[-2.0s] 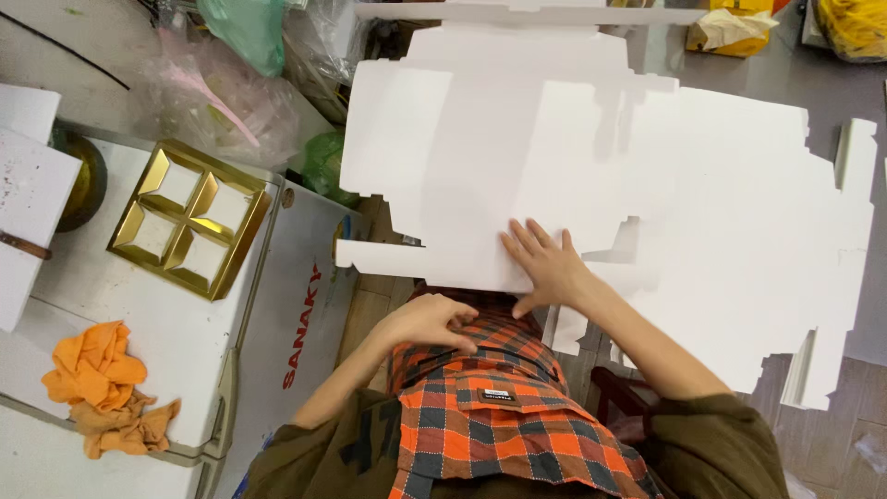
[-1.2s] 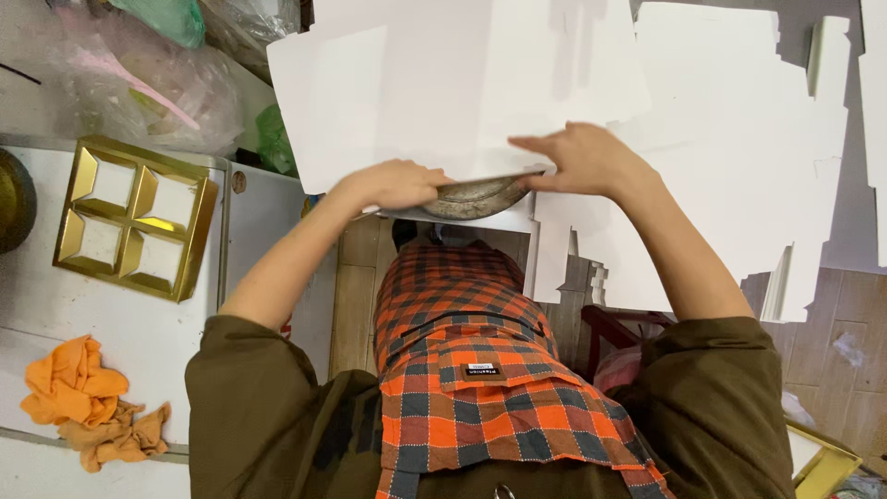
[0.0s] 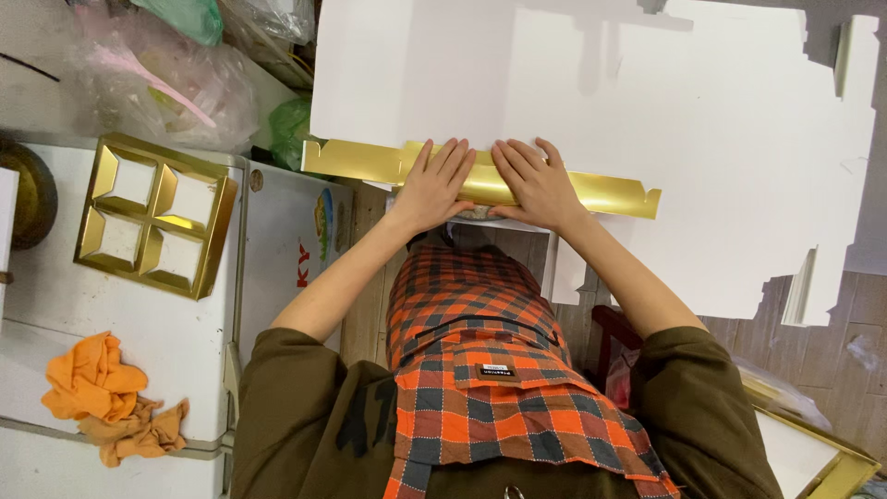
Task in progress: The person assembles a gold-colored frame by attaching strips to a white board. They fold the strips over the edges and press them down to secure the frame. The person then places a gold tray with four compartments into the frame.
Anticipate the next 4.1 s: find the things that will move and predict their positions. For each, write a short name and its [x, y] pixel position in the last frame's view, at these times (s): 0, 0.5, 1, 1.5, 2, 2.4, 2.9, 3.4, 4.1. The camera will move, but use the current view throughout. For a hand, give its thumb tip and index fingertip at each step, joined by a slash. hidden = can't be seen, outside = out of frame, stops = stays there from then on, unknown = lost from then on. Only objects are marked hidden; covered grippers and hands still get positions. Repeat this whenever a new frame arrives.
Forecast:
white and gold cardboard box blank: [492, 90] [492, 90] [485, 97] [482, 98] [478, 101] [478, 102] [478, 100] [492, 74] [500, 77]
left hand: [475, 211]/[469, 150] [471, 192]/[467, 160] [457, 194]/[467, 166] [462, 205]/[454, 168] [466, 203]/[459, 183] [469, 214]/[465, 186] [464, 216]/[461, 186] [474, 160]/[462, 147] [457, 161]/[468, 147]
right hand: [488, 211]/[496, 148] [496, 196]/[497, 161] [504, 195]/[495, 164] [497, 207]/[514, 160] [502, 207]/[513, 176] [502, 208]/[508, 186] [508, 204]/[509, 184] [511, 164]/[524, 156] [524, 190]/[526, 115]

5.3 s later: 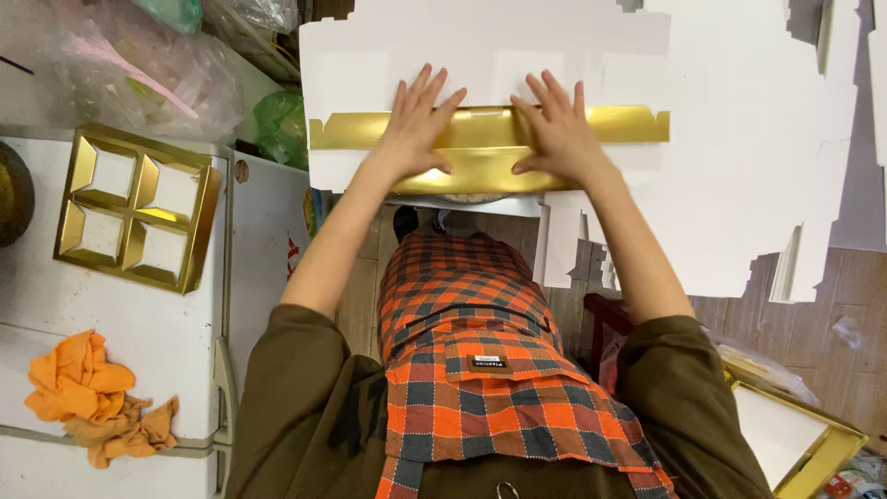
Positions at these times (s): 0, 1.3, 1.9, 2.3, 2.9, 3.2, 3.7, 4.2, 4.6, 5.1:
white and gold cardboard box blank: [485, 90] [486, 92] [481, 91] [477, 101] [475, 109] [515, 114] [500, 119] [506, 99] [504, 108] [497, 91]
left hand: [447, 170]/[460, 93] [457, 201]/[460, 195] [490, 178]/[489, 132] [493, 175]/[485, 127] [426, 132]/[440, 103] [389, 113]/[408, 99] [355, 110]/[355, 42] [504, 117]/[495, 53] [500, 136]/[502, 76] [498, 121]/[501, 60]
right hand: [516, 173]/[517, 96] [510, 197]/[507, 189] [491, 161]/[498, 121] [486, 173]/[487, 117] [516, 191]/[502, 183] [598, 157]/[589, 156] [597, 152]/[629, 113] outside outside outside

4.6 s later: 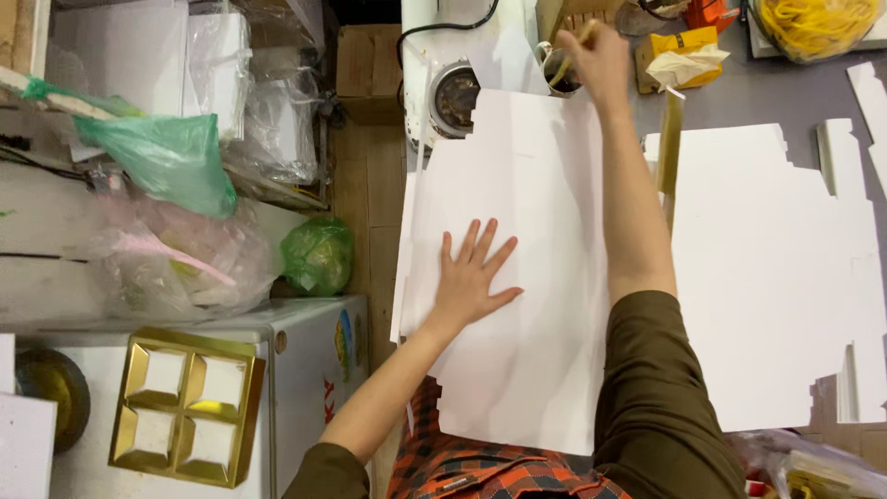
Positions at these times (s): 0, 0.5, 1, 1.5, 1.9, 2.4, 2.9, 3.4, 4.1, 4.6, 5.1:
white and gold cardboard box blank: [520, 266] [511, 251] [515, 249] [514, 245] [515, 250] [538, 251] [508, 290] [492, 307] [494, 256] [494, 263] [489, 276]
metal glue cup with brush: [560, 72] [549, 62] [512, 48] [452, 56] [448, 69] [463, 94] hidden hidden hidden hidden hidden
left hand: [521, 290]/[513, 239] [516, 277]/[510, 225] [515, 272]/[504, 221] [517, 267]/[503, 216] [513, 270]/[503, 219] [491, 264]/[494, 253] [427, 400]/[442, 358] [414, 386]/[434, 375] [468, 327]/[458, 276] [488, 363]/[483, 284] [491, 356]/[476, 311]
right hand: [563, 32]/[574, 34] [527, 88]/[561, 39] [503, 71]/[525, 17] [455, 77]/[457, 12] [461, 88]/[452, 17] [546, 267]/[550, 243] [608, 402]/[578, 364] [578, 399]/[552, 381] [528, 326]/[542, 278] [504, 363]/[525, 292] [513, 357]/[529, 329]

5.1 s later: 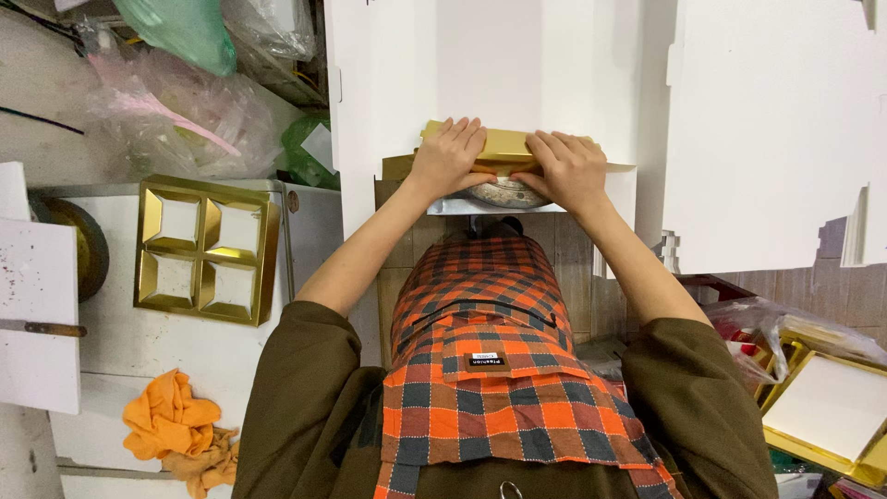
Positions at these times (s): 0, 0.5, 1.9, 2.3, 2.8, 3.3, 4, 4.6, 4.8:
white and gold cardboard box blank: [492, 83] [493, 98] [493, 109] [493, 111] [491, 96] [488, 84] [488, 67] [496, 52] [475, 39]
left hand: [492, 183]/[478, 129] [487, 209]/[481, 169] [488, 215]/[491, 203] [486, 223]/[494, 206] [488, 183]/[471, 170] [467, 174]/[464, 167] [469, 186]/[465, 157] [474, 163]/[486, 154] [443, 137]/[441, 135]
right hand: [513, 175]/[532, 139] [537, 189]/[532, 168] [534, 198]/[539, 191] [536, 201]/[537, 194] [524, 184]/[539, 167] [532, 177]/[529, 166] [517, 177]/[526, 149] [539, 154]/[537, 103] outside

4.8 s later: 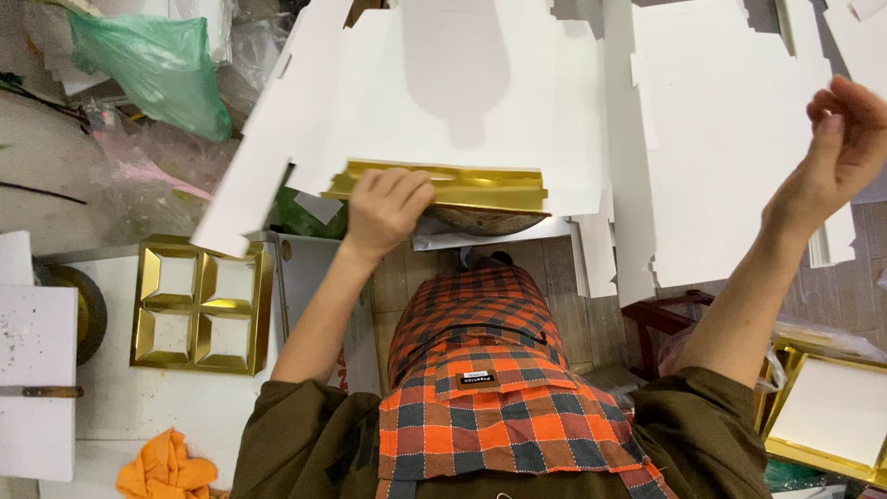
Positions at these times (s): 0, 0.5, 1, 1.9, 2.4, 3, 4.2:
white and gold cardboard box blank: [450, 104] [600, 135] [487, 123] [495, 133] [500, 109] [489, 100] [500, 122]
left hand: [428, 188]/[425, 186] [425, 35]/[421, 19] [512, 316]/[515, 222] [429, 201]/[447, 180] [451, 144]/[413, 108] [491, 195]/[478, 119] [472, 183]/[469, 187]
right hand: [817, 114]/[828, 89] [663, 146]/[673, 130] [555, 223]/[589, 192] [581, 226]/[548, 182] [552, 150]/[582, 128] [486, 203]/[497, 122] [524, 188]/[519, 187]

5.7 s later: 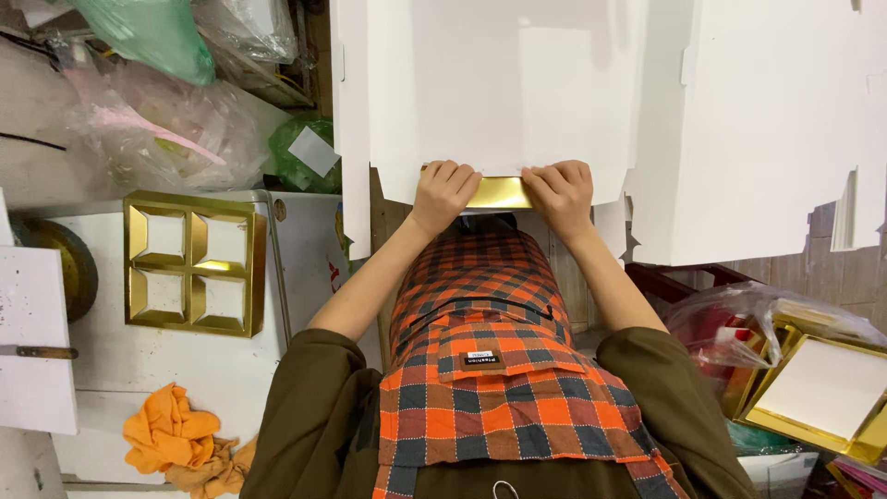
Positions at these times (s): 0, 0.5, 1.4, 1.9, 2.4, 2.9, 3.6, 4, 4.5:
white and gold cardboard box blank: [502, 90] [505, 89] [503, 75] [496, 65] [503, 56] [516, 72] [539, 99] [533, 115] [522, 137]
left hand: [469, 178]/[474, 174] [496, 215]/[476, 185] [470, 171]/[460, 145] [488, 139]/[485, 86] [489, 137]/[476, 97] [319, 109]/[335, 103] [424, 115]/[416, 99] [409, 120]/[389, 91] [410, 160]/[392, 72]
right hand: [525, 172]/[524, 167] [509, 213]/[526, 183] [522, 171]/[537, 147] [503, 145]/[517, 90] [503, 163]/[514, 121] [506, 217]/[504, 197] [504, 223]/[495, 209] [521, 262]/[516, 239] [652, 158]/[636, 165]

